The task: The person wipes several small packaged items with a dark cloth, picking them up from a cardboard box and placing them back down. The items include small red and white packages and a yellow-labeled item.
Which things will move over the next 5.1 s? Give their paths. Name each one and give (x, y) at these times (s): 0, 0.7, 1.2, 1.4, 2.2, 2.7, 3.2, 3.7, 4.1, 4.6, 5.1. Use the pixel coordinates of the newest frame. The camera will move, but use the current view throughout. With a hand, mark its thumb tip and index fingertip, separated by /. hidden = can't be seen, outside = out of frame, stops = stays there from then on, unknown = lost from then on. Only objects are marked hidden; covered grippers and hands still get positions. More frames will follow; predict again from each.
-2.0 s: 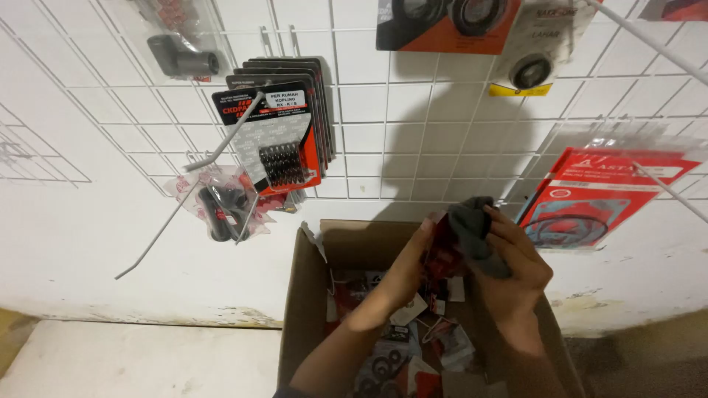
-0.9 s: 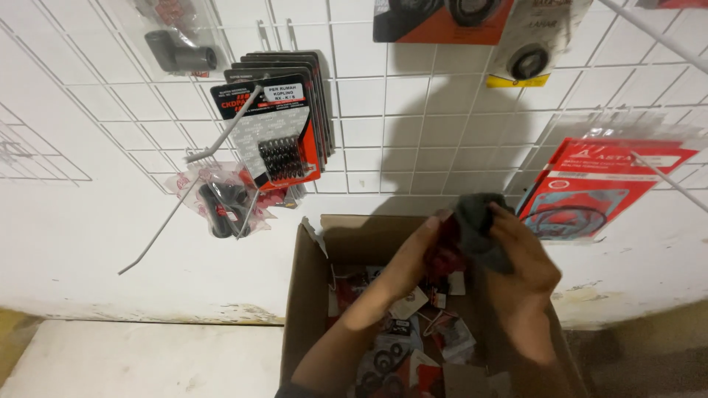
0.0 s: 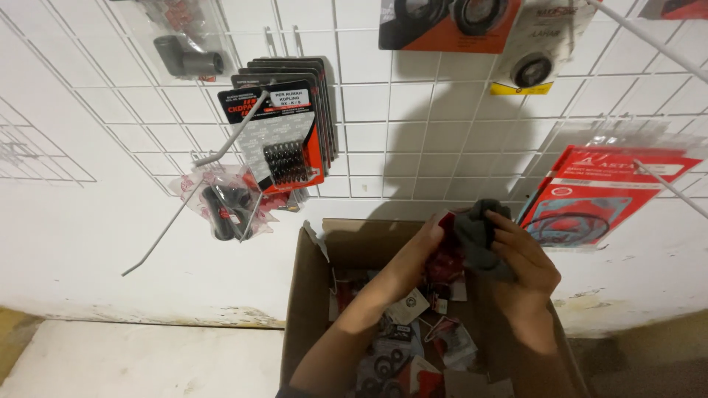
dark gray cloth: (479, 237) (433, 258) (452, 274) (442, 259) (483, 231) (471, 246) (471, 238) (497, 229) (493, 239) (501, 228) (486, 242)
small red parts package: (446, 252) (411, 212) (418, 217) (442, 215) (447, 248) (446, 260) (450, 262) (460, 256) (459, 259) (451, 260) (453, 255)
left hand: (441, 215)/(450, 209) (385, 197)/(428, 194) (397, 202)/(430, 193) (440, 246)/(445, 208) (439, 221)/(447, 215) (441, 226)/(472, 226) (446, 228)/(475, 237) (447, 230)/(474, 235) (450, 232)/(481, 230) (447, 232)/(473, 228) (443, 224)/(473, 217)
right hand: (477, 243)/(489, 249) (448, 284)/(434, 253) (438, 300)/(454, 285) (443, 271)/(448, 254) (461, 236)/(487, 227) (456, 258)/(471, 243) (446, 242)/(469, 248) (482, 237)/(503, 236) (482, 248)/(500, 233) (491, 240)/(517, 230) (474, 257)/(486, 240)

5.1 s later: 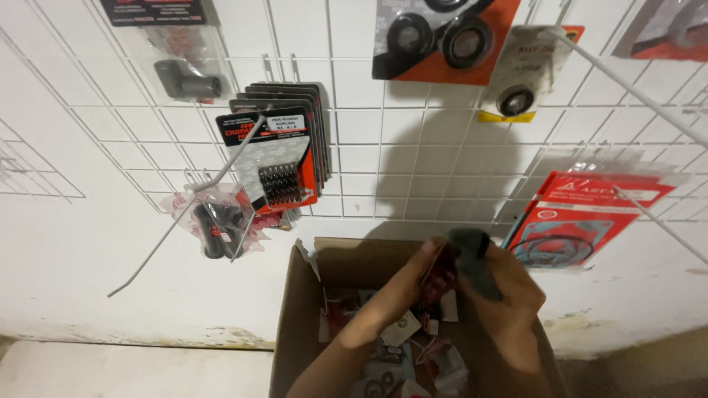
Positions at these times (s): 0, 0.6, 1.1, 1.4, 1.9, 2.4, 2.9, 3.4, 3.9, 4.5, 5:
dark gray cloth: (471, 260) (447, 279) (449, 279) (457, 272) (436, 309) (455, 278) (488, 254) (472, 249) (427, 268) (420, 286) (408, 272)
small red parts package: (439, 273) (444, 247) (437, 298) (432, 290) (448, 257) (433, 296) (449, 287) (430, 257) (394, 230) (401, 240) (401, 226)
left hand: (430, 242)/(459, 235) (425, 243)/(455, 239) (422, 253)/(455, 240) (430, 255)/(458, 237) (428, 254)/(461, 235) (432, 255)/(465, 241) (440, 269)/(456, 285) (412, 245)/(421, 274) (372, 234)/(401, 230) (389, 259)/(394, 218) (380, 253)/(392, 219)
right hand: (460, 275)/(471, 258) (441, 298)/(455, 276) (438, 317)/(446, 305) (449, 287)/(461, 263) (421, 340)/(441, 322) (439, 287)/(451, 285) (481, 259)/(497, 247) (461, 259)/(470, 253) (416, 281)/(428, 271) (411, 294)/(418, 288) (406, 310)/(400, 264)

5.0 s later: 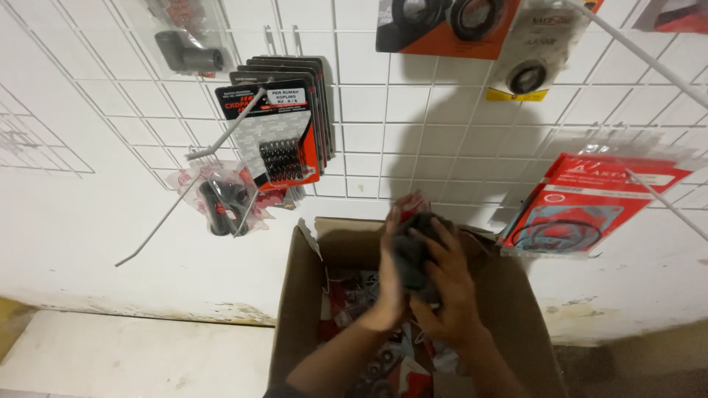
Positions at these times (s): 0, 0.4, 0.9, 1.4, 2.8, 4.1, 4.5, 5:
dark gray cloth: (414, 259) (405, 274) (427, 265) (455, 236) (406, 277) (400, 273) (432, 252) (458, 240)
small red parts package: (408, 211) (427, 218) (435, 230) (436, 268) (444, 231) (401, 215) (437, 219) (435, 260)
left hand: (386, 238)/(399, 204) (403, 217)/(430, 197) (417, 225)/(454, 215) (422, 226)/(431, 221) (421, 220)/(420, 240) (365, 206)/(408, 189) (402, 210)/(439, 209) (418, 225)/(443, 223)
right hand: (411, 296)/(406, 250) (414, 301)/(406, 281) (425, 289)/(433, 259) (457, 243)/(463, 245) (413, 328)/(397, 281) (400, 293)/(399, 276) (440, 300)/(436, 248) (467, 251)/(462, 243)

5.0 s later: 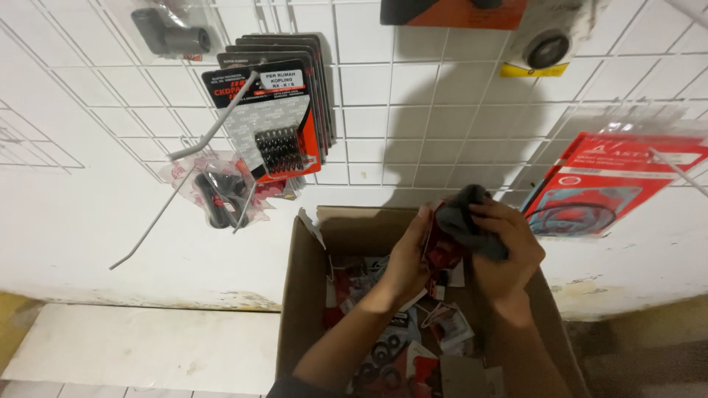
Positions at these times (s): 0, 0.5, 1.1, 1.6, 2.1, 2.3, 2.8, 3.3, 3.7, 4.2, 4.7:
dark gray cloth: (467, 222) (448, 243) (473, 225) (428, 259) (454, 237) (436, 252) (429, 253) (434, 191) (442, 206) (467, 202) (465, 212)
small red parts package: (442, 243) (443, 248) (445, 254) (462, 207) (446, 209) (460, 201) (448, 203) (422, 228) (419, 230) (438, 227) (442, 232)
left hand: (425, 207)/(450, 204) (431, 207)/(450, 202) (432, 213)/(462, 211) (431, 208)/(460, 220) (429, 197)/(456, 195) (435, 197)/(463, 197) (424, 182)/(450, 190) (416, 197)/(435, 182) (416, 188)/(420, 173) (429, 206)/(433, 190) (439, 209)/(444, 196)
right hand: (476, 233)/(472, 225) (442, 282)/(452, 250) (477, 235)/(478, 233) (428, 311)/(424, 266) (447, 279)/(456, 241) (433, 298)/(435, 261) (443, 304)/(433, 256) (433, 221)/(439, 190) (439, 237)/(447, 202) (470, 220)/(472, 199) (462, 224)/(471, 203)

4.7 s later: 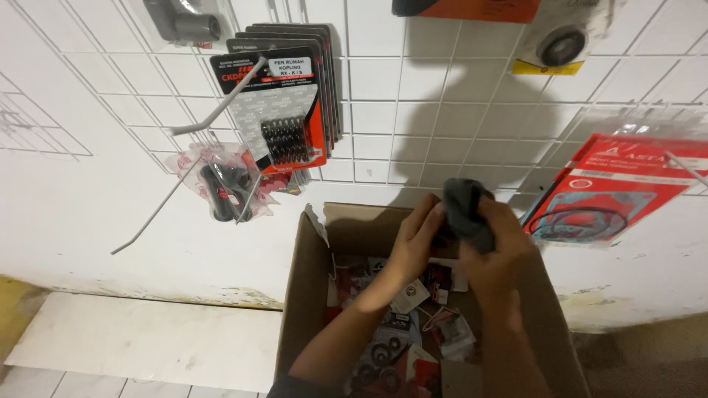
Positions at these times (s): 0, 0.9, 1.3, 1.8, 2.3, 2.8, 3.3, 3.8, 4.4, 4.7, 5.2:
dark gray cloth: (467, 212) (471, 217) (451, 231) (455, 228) (456, 233) (433, 284) (391, 324) stops
small red parts package: (444, 233) (430, 216) (420, 202) (437, 201) (445, 206) (414, 206) (358, 245) (251, 239) (240, 218) (250, 200) (258, 176)
left hand: (440, 210)/(446, 197) (403, 185)/(417, 189) (392, 187)/(410, 179) (417, 194)/(436, 194) (441, 199)/(448, 200) (411, 189)/(420, 186) (342, 235)/(350, 225) (237, 228)/(233, 220) (226, 203)/(226, 198) (239, 189)/(228, 177) (243, 162)/(228, 152)
right hand: (464, 226)/(472, 204) (478, 234)/(477, 222) (462, 263)/(448, 240) (468, 257)/(460, 241) (446, 260)/(457, 240) (436, 293)/(444, 270) (392, 249)/(378, 231) (275, 236)/(277, 223) (265, 214)/(268, 206) (279, 206)/(278, 190) (289, 181)/(298, 168)

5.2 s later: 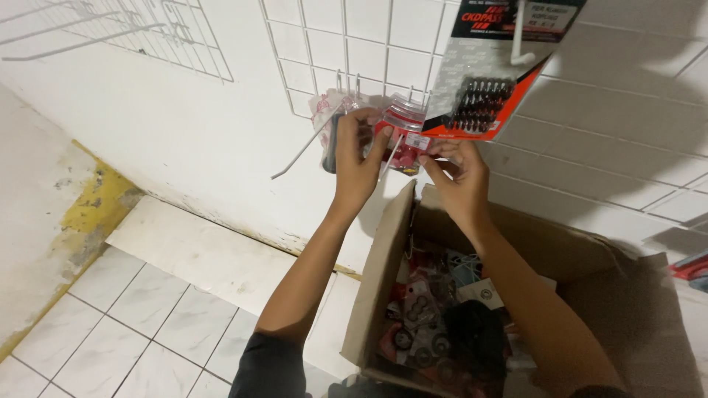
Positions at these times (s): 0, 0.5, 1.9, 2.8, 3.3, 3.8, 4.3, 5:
dark gray cloth: (476, 334) (476, 334) (559, 309) (600, 260) (608, 259) (630, 248) (584, 267) (671, 252)
yellow-labeled bearing package: (481, 294) (481, 294) (499, 293) (597, 198) (593, 213) (581, 215) (577, 215) (598, 251)
left hand: (393, 129)/(378, 114) (386, 187)/(372, 175) (504, 294)/(491, 273) (575, 182)/(606, 149) (583, 203)/(611, 173) (552, 189)/(600, 164) (556, 204)/(589, 176) (597, 232)/(622, 237)
right hand: (422, 160)/(438, 150) (456, 241)/(459, 226) (558, 310)/(560, 271) (564, 288)/(578, 253) (571, 288)/(587, 254) (613, 284)/(606, 237) (558, 301)/(561, 267) (648, 274)/(647, 242)

